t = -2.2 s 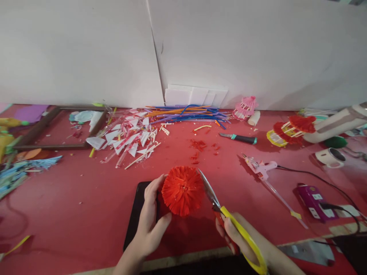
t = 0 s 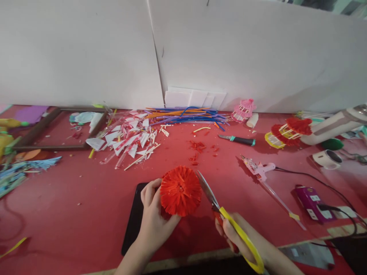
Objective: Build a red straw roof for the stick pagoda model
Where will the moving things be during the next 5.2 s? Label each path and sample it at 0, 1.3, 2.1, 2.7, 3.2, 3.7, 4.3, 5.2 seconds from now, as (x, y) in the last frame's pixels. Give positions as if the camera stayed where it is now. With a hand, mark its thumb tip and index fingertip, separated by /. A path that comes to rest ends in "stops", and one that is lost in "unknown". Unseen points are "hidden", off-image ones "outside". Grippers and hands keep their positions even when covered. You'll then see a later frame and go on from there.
left hand: (177, 202)/(171, 185) (168, 196)/(176, 180) (168, 200)/(177, 181) (168, 200)/(177, 182) (169, 201)/(178, 184) (170, 200)/(178, 182) (169, 202)/(181, 184) (166, 201)/(182, 189)
right hand: (221, 220)/(228, 237) (221, 223)/(225, 240) (220, 225)/(224, 237) (220, 229)/(226, 238) (221, 227)/(227, 239) (218, 224)/(230, 238) (223, 225)/(230, 242) (219, 220)/(237, 235)

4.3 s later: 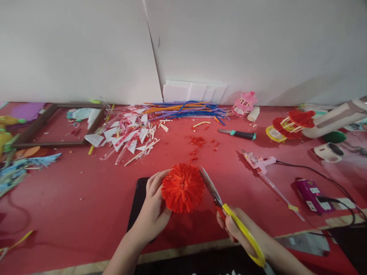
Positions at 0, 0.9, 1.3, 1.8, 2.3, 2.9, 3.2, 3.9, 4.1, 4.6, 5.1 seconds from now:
red-roofed stick pagoda with white base: (183, 189) (183, 190) (182, 186) (182, 185) (181, 178) (190, 155) (193, 135) (183, 159) (164, 158) (141, 152) (131, 155)
yellow and red handled scissors: (227, 211) (226, 209) (228, 204) (228, 192) (233, 190) (234, 195) (234, 195) (234, 195) (231, 189) (236, 192) (241, 199)
left hand: (169, 196)/(180, 179) (166, 195)/(181, 184) (168, 187)/(172, 173) (171, 202)/(169, 169) (191, 170)/(192, 159) (167, 142)/(175, 143) (165, 146)/(172, 145) (166, 147)/(178, 144) (148, 149)/(166, 145) (129, 148)/(140, 138) (120, 150)/(136, 140)
right hand: (222, 217)/(229, 232) (218, 213)/(236, 226) (223, 211)/(232, 225) (221, 195)/(234, 202) (237, 195)/(240, 190) (196, 168)/(213, 138) (195, 139)/(197, 115) (218, 178)/(222, 150) (223, 197)/(230, 176) (234, 190)/(238, 169) (189, 150)/(205, 134)

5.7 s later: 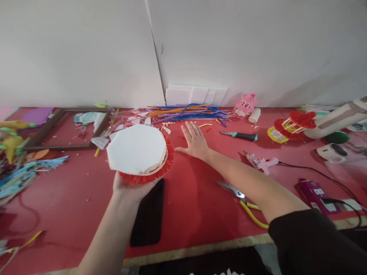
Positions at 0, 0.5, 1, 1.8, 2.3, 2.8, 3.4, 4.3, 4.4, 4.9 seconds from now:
red-roofed stick pagoda with white base: (140, 154) (168, 161) (189, 174) (197, 174) (194, 175) (193, 178) (194, 188) stops
left hand: (128, 151)/(140, 142) (146, 141)/(154, 142) (187, 179)/(187, 152) (200, 189)/(204, 173) (192, 193)/(194, 192) (201, 201)/(200, 182) (199, 187)/(198, 169) (198, 192)/(199, 183) (198, 192)/(200, 183) (196, 189)/(200, 180)
right hand: (175, 151)/(182, 127) (195, 133)/(181, 146) (196, 200)/(193, 167) (213, 184)/(207, 181) (206, 191)/(202, 193) (213, 186)/(203, 189) (212, 180)/(217, 193) (210, 178)/(216, 190) (210, 178)/(219, 192) (207, 178)/(215, 188)

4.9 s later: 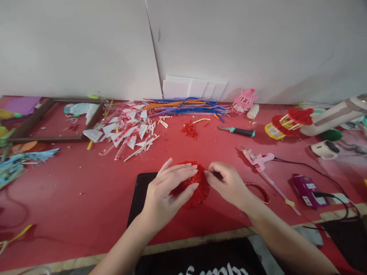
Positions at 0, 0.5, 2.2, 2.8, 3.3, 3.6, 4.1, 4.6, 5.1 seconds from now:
red-roofed stick pagoda with white base: (190, 183) (185, 175) (195, 176) (194, 184) (192, 176) (193, 176) (193, 177) (194, 178) (196, 168)
yellow and red handled scissors: (258, 190) (237, 189) (229, 166) stops
left hand: (192, 183)/(196, 173) (184, 205)/(172, 147) (207, 155)/(198, 124) (207, 163)/(193, 122) (208, 160)/(186, 116) (205, 162)/(189, 115) (209, 162)/(185, 110) (208, 161)/(186, 111) (209, 157)/(183, 108)
right hand: (204, 172)/(211, 182) (232, 194)/(230, 179) (215, 140)/(213, 153) (218, 153)/(212, 159) (212, 152)/(211, 153) (212, 152)/(208, 154) (219, 152)/(213, 160) (215, 156)/(212, 158) (219, 152)/(211, 159)

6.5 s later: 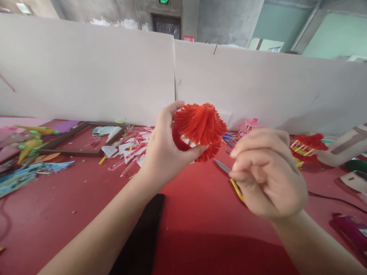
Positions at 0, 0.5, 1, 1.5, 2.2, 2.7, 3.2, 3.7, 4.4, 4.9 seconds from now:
red-roofed stick pagoda with white base: (200, 132) (202, 178) (201, 185) (202, 189) (201, 188) stops
left hand: (207, 145)/(186, 104) (197, 192)/(195, 151) (195, 203)/(196, 179) (197, 204)/(200, 202) (202, 206)/(202, 205) (199, 204)/(203, 206) (199, 205)/(200, 205) (201, 207)/(202, 203) (197, 201)/(200, 205) (197, 201)/(200, 202)
right hand: (239, 160)/(236, 173) (224, 182)/(223, 170) (214, 203)/(213, 200) (212, 208)/(211, 202) (212, 201)/(209, 204) (213, 203)/(211, 206) (212, 206)/(210, 203) (211, 209)/(209, 206) (211, 202)/(208, 207) (211, 201)/(208, 202)

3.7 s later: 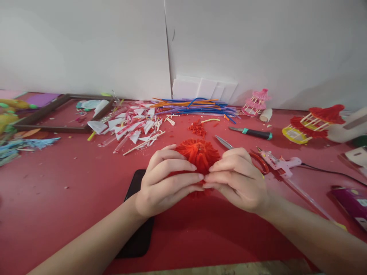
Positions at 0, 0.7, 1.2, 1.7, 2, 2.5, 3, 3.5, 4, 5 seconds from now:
left hand: (199, 183)/(199, 179) (194, 177)/(197, 180) (193, 177)/(197, 178) (188, 175)/(191, 176) (193, 174)/(195, 176) (194, 175)/(198, 176) (194, 178)/(193, 174) (194, 177)/(195, 177) stops
right hand: (209, 184)/(207, 182) (210, 177)/(206, 182) (209, 177)/(206, 177) (208, 179)/(206, 174) (210, 174)/(206, 178) (209, 176)/(207, 176) (210, 177)/(208, 173) (209, 177)/(206, 173) (212, 174)/(206, 178) (206, 179)/(204, 174)

